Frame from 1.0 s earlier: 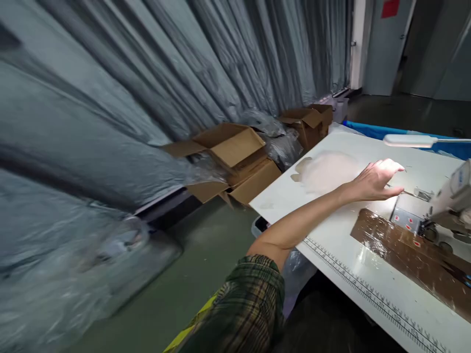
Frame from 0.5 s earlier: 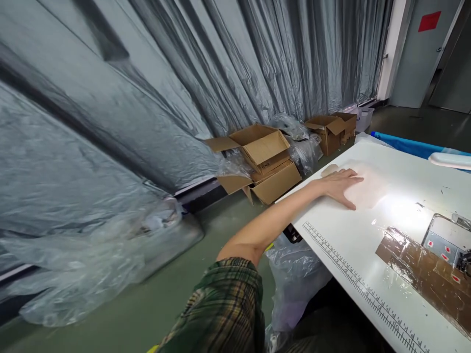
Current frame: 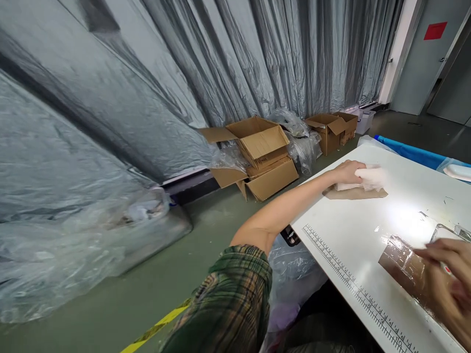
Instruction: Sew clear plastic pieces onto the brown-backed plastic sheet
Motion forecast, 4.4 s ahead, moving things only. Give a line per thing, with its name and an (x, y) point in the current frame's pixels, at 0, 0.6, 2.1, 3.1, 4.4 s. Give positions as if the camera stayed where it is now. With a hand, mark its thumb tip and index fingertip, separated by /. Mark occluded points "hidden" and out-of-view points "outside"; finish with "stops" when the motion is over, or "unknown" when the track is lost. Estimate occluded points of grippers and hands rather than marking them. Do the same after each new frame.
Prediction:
beige-brown notched sheet piece: (355, 192) (363, 211) (423, 255) (442, 245) (441, 235)
stack of translucent plastic pieces: (368, 179) (374, 186) (378, 201) (371, 198) (371, 198)
left hand: (359, 182)/(365, 176) (363, 183)/(370, 179) (381, 223)/(384, 201) (449, 254)/(452, 258) (454, 258)/(448, 253)
right hand: (414, 255)/(400, 244) (361, 243)/(363, 237) (436, 316)/(426, 285) (461, 308)/(444, 290) outside/(461, 288)

